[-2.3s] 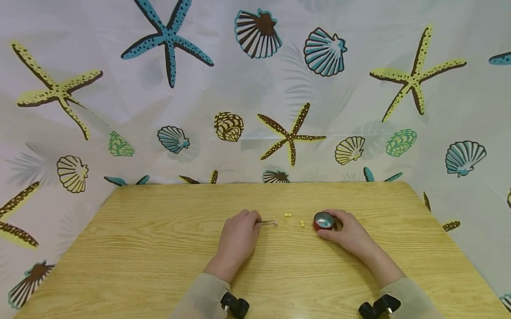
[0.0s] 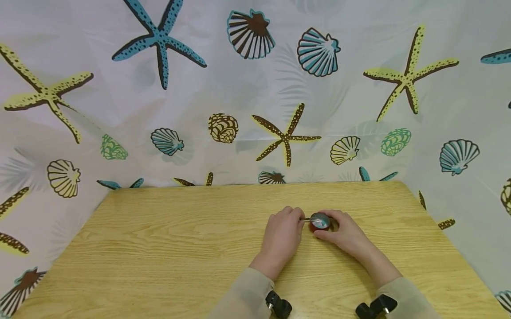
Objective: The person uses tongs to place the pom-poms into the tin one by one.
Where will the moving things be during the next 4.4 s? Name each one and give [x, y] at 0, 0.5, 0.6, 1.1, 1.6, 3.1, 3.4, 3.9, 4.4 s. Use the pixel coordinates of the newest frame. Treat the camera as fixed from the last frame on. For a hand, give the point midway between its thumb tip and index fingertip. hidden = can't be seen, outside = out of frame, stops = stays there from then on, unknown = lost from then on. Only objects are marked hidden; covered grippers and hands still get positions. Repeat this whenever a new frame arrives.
small metal tongs: [309, 220] [298, 215] [291, 214] [276, 213] [272, 216] [273, 213] [277, 210] [294, 212] [306, 216]
yellow pom-pom: [282, 216] [282, 216] [282, 216] [282, 216] [282, 216] [283, 212] [288, 209] [305, 211] [316, 216]
left hand: [286, 214] [277, 210] [271, 210] [255, 210] [252, 212] [253, 210] [257, 208] [272, 208] [282, 212]

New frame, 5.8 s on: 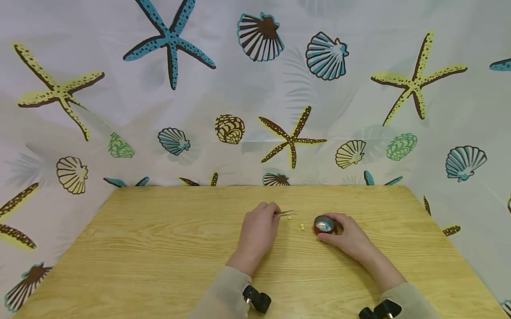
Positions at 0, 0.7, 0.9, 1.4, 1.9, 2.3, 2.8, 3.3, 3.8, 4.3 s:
small metal tongs: [285, 213] [280, 216] [280, 216] [281, 218] [281, 218] [280, 218] [284, 214] [302, 213] [309, 221] [308, 224]
yellow pom-pom: [289, 218] [289, 218] [289, 218] [289, 218] [289, 218] [289, 218] [294, 213] [312, 212] [320, 222] [320, 225]
left hand: [264, 209] [261, 213] [261, 213] [261, 214] [261, 215] [261, 214] [265, 210] [280, 210] [286, 216] [286, 217]

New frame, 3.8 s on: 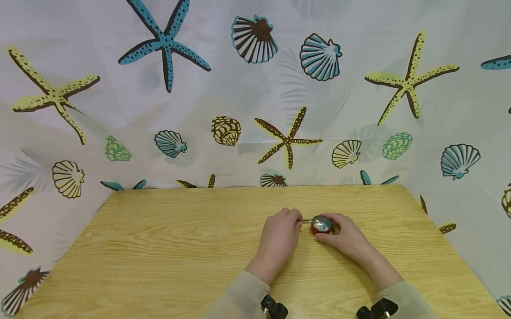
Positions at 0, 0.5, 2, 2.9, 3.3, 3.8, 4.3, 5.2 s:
small metal tongs: [307, 222] [306, 224] [289, 226] [288, 227] [287, 223] [293, 218] [306, 218] [306, 221]
yellow pom-pom: [300, 229] [300, 229] [300, 229] [298, 228] [297, 224] [304, 218] [316, 218] hidden
left hand: [284, 216] [283, 218] [269, 221] [267, 223] [267, 219] [273, 214] [283, 214] [283, 216]

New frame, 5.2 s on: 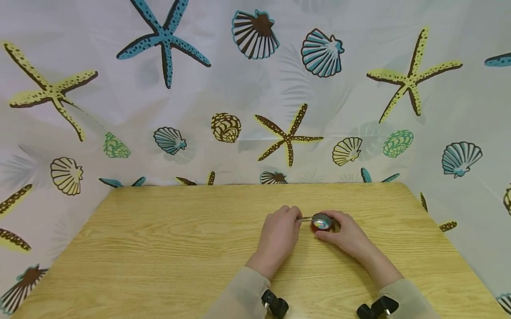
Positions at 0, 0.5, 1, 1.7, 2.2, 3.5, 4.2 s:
small metal tongs: [306, 219] [292, 213] [290, 218] [288, 221] [288, 221] [313, 221] [310, 219]
yellow pom-pom: [299, 223] [299, 223] [299, 223] [299, 223] [299, 222] [321, 221] [319, 224]
left hand: [283, 214] [271, 209] [269, 214] [268, 216] [268, 216] [289, 215] [288, 214]

